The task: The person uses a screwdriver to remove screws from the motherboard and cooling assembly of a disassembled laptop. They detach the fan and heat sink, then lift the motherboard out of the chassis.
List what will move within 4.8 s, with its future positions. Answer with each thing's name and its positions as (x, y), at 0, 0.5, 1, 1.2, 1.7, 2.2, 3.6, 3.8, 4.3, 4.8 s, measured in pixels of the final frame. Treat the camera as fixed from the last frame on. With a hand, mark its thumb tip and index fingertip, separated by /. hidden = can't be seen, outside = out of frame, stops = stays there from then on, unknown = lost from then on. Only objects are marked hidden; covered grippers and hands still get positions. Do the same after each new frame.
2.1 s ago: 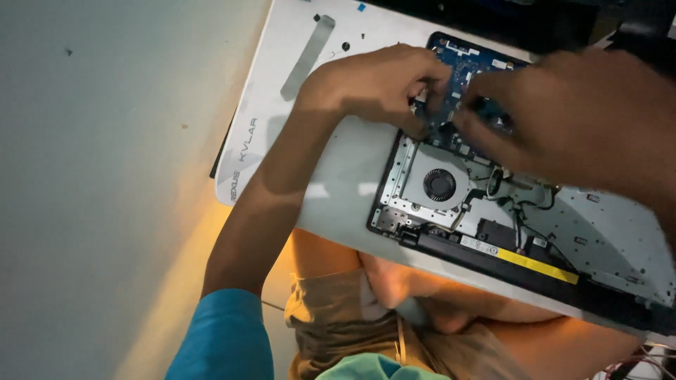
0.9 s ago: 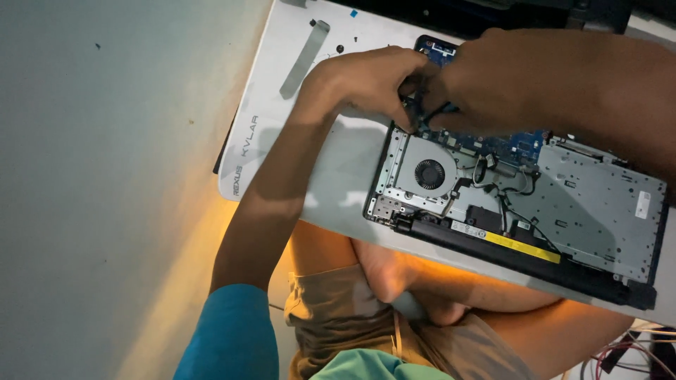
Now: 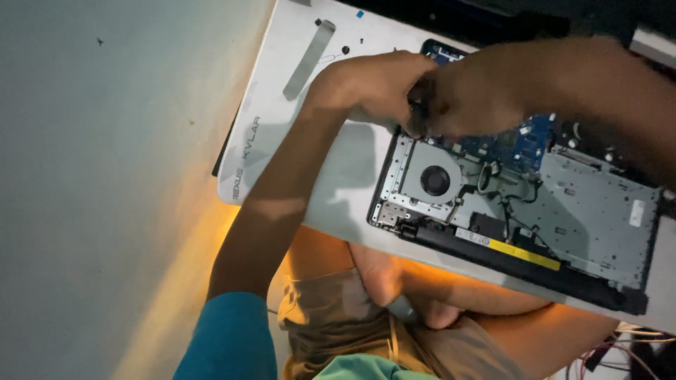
blue and black screwdriver: hidden hidden hidden hidden (467, 104) (454, 103) hidden (459, 108) (459, 96) (454, 113)
left hand: (410, 140)/(426, 108) (413, 136)/(428, 113) (428, 141)/(428, 128) (425, 143)/(439, 124) (412, 135)/(420, 124) (408, 135)/(423, 127) (411, 133)/(419, 121) (410, 130)/(417, 124) (411, 136)/(416, 126) (413, 136)/(425, 119)
right hand: (418, 128)/(437, 137) (440, 96)/(443, 84) (465, 84)/(485, 82) (464, 118)/(453, 86) (461, 121)/(449, 92) (449, 119)/(433, 69) (437, 98)/(445, 82) (458, 121)/(452, 96) (434, 100)/(451, 90) (450, 119)/(437, 97)

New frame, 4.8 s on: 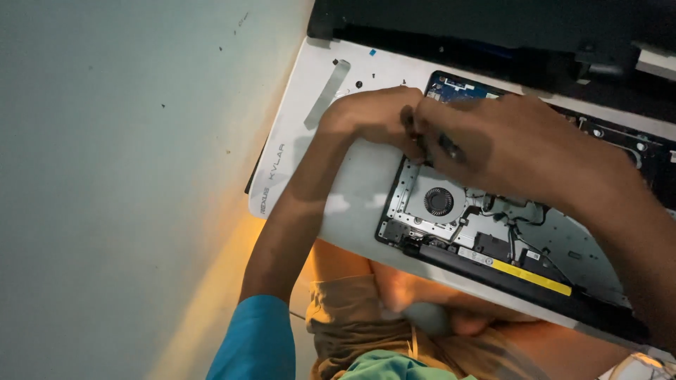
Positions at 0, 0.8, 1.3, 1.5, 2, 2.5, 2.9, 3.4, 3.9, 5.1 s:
blue and black screwdriver: (448, 146) (452, 143) (450, 134) (451, 140) (453, 125) (459, 134) (494, 121) (511, 126) stops
left hand: (414, 164)/(426, 147) (412, 161)/(422, 151) (412, 161)/(421, 150) (409, 162)/(424, 155) (414, 160)/(417, 149) (414, 163)/(422, 151) (415, 156)/(428, 158) (422, 160)/(429, 157) (407, 162)/(426, 161) (429, 159)/(427, 156)
right hand: (444, 152)/(433, 131) (452, 158)/(442, 114) (431, 134)/(445, 118) (442, 161)/(443, 117) (457, 151)/(454, 115) (432, 139)/(455, 110) (480, 121)/(487, 104) (494, 119)/(504, 109) (493, 114)/(501, 104) (494, 114)/(501, 103)

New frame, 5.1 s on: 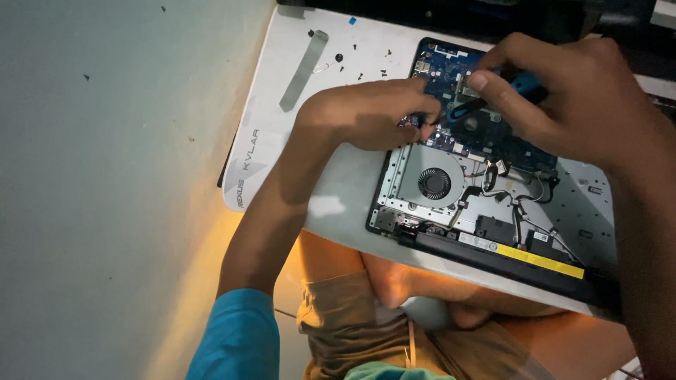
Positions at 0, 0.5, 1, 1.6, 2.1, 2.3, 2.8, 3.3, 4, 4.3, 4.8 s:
blue and black screwdriver: (503, 93) (504, 95) (511, 95) (498, 88) (496, 129) (473, 166) (465, 169) (455, 182) (441, 182) (435, 182) (425, 182)
left hand: (420, 137)/(418, 134) (410, 141)/(418, 136) (410, 142)/(414, 134) (327, 84)/(342, 85) (406, 186)/(408, 174) (398, 201)/(405, 190) (407, 205)/(410, 192) (401, 207)/(407, 189) (411, 217)/(404, 198) (405, 210)/(400, 198) (399, 205)/(410, 182)
right hand: (487, 81)/(493, 69) (483, 83)/(491, 72) (492, 77)/(500, 66) (482, 78)/(486, 67) (480, 139)/(487, 122) (458, 176)/(459, 170) (453, 175)/(457, 167) (458, 192)/(465, 189) (423, 185)/(406, 182) (428, 185)/(426, 186) (413, 191)/(409, 168)

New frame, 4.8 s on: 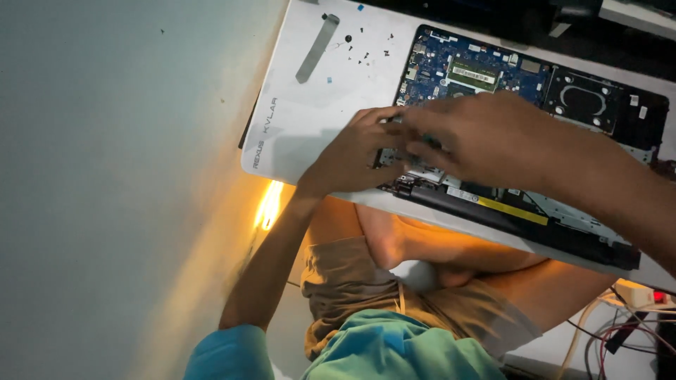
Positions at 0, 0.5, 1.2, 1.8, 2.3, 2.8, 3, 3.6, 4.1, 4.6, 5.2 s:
blue and black screwdriver: (431, 141) (437, 136) (437, 133) (438, 132) (445, 129) (439, 133) (441, 135) (492, 119) (503, 117) (513, 94) (529, 98)
left hand: (403, 170)/(414, 152) (396, 164)/(411, 144) (400, 160)/(414, 149) (404, 159)/(415, 151) (404, 168)/(417, 152) (407, 168)/(415, 157) (405, 170)/(414, 155) (413, 164)/(410, 161) (392, 131)/(392, 130) (396, 83)/(401, 71) (432, 169)/(458, 125)
right hand: (420, 149)/(418, 129) (415, 145)/(434, 117) (435, 140)/(434, 114) (438, 142)/(436, 118) (423, 136)/(441, 113) (424, 156)/(434, 124) (433, 148)/(428, 119) (483, 112)/(490, 97) (493, 108)/(496, 99) (528, 85)/(526, 85) (538, 85)/(541, 81)

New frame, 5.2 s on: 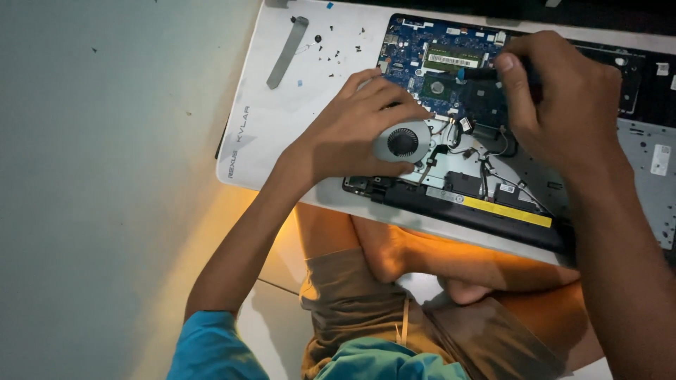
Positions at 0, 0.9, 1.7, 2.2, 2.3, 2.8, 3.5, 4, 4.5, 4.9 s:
blue and black screwdriver: (503, 75) outside outside outside outside (511, 110) (507, 149) (513, 129) (532, 108) (525, 139)
silver laptop cooling fan: (402, 142) (556, 147) outside outside stops
left hand: (407, 167)/(426, 117) (574, 175)/(612, 115) outside (601, 136)/(615, 127) (515, 87)/(525, 72) (471, 84)/(474, 76) (447, 101)/(458, 95) (448, 119)/(453, 103) (443, 132)/(484, 77) (434, 126)/(467, 94)
right hand: (509, 59)/(513, 54) outside/(661, 72) outside outside outside (498, 139)/(500, 109) (500, 173)/(485, 152) (508, 154)/(499, 124) (501, 127)/(495, 88) (509, 160)/(499, 142)

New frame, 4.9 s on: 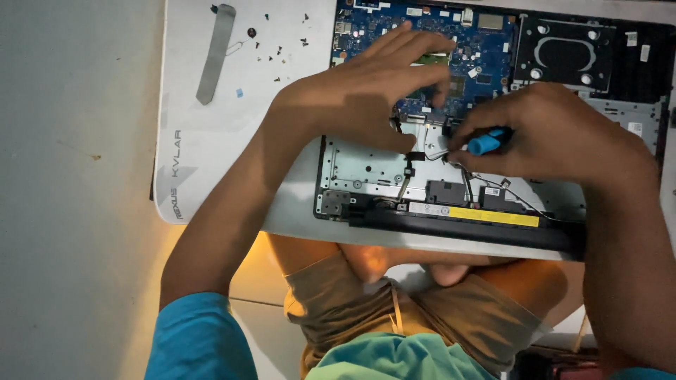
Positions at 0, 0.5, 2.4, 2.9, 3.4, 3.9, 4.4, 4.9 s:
blue and black screwdriver: (489, 141) (534, 104) (608, 36) (610, 39) (605, 34) (605, 29) outside (656, 25)
left hand: (395, 142)/(424, 105) (413, 162)/(406, 155) (473, 122)/(477, 117) unknown
right hand: (475, 166)/(463, 146) (510, 123)/(502, 97) (599, 39)/(625, 29) (603, 36)/(632, 21) (591, 38)/(618, 22) (586, 40)/(603, 22) outside (645, 8)/(657, 2)

